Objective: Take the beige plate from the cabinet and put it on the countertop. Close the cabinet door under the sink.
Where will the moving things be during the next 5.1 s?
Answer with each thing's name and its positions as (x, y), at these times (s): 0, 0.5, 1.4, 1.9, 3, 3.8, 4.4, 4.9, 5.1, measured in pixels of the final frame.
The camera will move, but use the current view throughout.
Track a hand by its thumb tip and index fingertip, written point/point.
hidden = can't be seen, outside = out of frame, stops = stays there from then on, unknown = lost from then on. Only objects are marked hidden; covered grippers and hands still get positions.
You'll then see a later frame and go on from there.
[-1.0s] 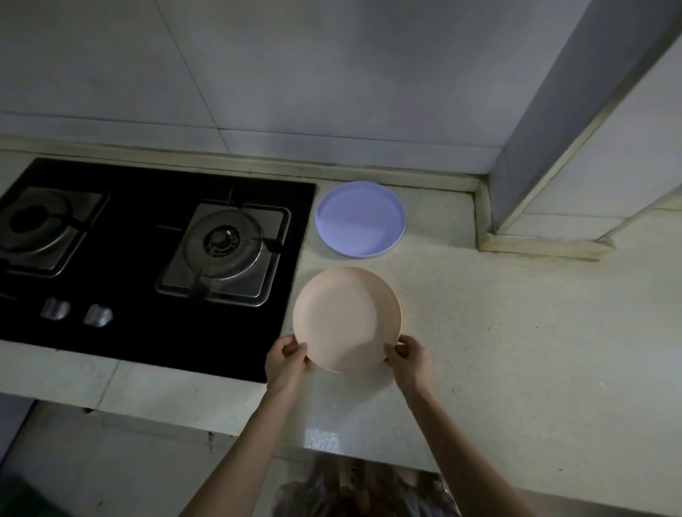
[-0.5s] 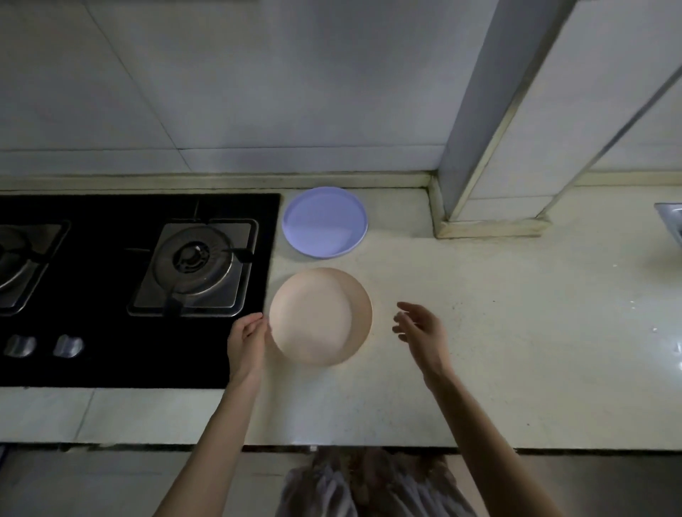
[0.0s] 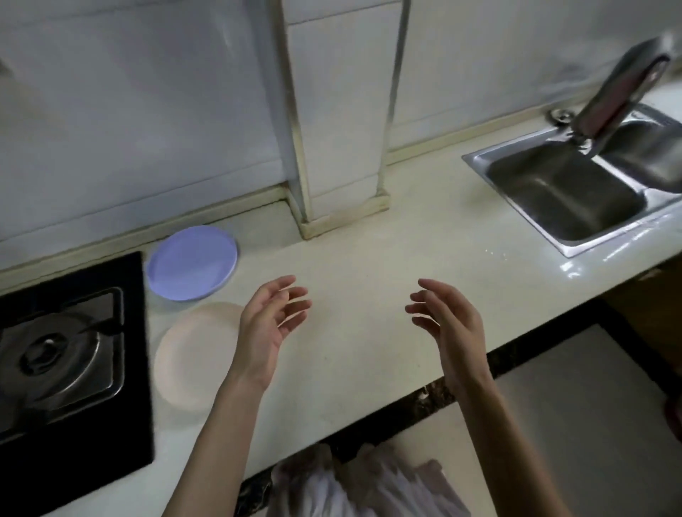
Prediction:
wooden cabinet door: (655, 309) (655, 309) (655, 309) (655, 309) outside outside outside (673, 257) (674, 259)
left hand: (285, 294)/(298, 280) (532, 256)/(558, 247) outside outside outside outside outside outside outside
right hand: (425, 292)/(415, 281) outside outside outside outside outside outside outside outside

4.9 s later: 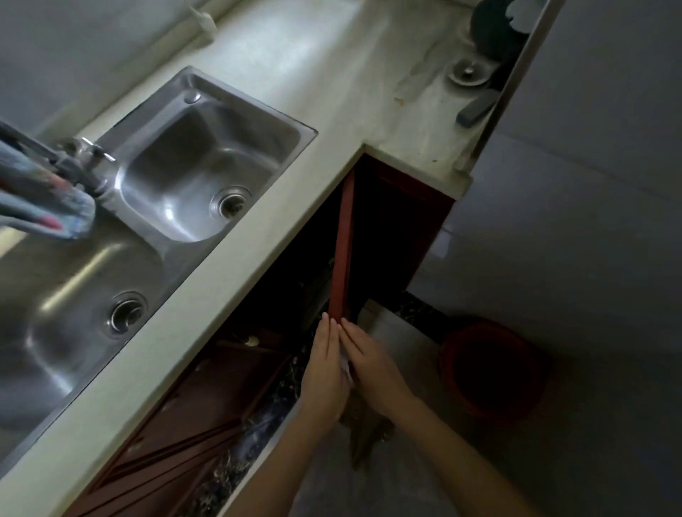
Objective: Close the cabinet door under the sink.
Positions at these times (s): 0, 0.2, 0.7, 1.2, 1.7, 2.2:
wooden cabinet door: (343, 254) (342, 256) (328, 261) (311, 267) (306, 271) (308, 272)
left hand: (338, 353)/(332, 315) (323, 366)/(315, 323) (310, 390)/(294, 348) (288, 361)/(261, 328) (275, 354)/(259, 312) (272, 345)/(251, 305)
right hand: (349, 356)/(337, 320) (346, 363)/(328, 323) (302, 353)/(293, 314) (274, 340)/(269, 303) (273, 343)/(261, 306) (275, 337)/(262, 298)

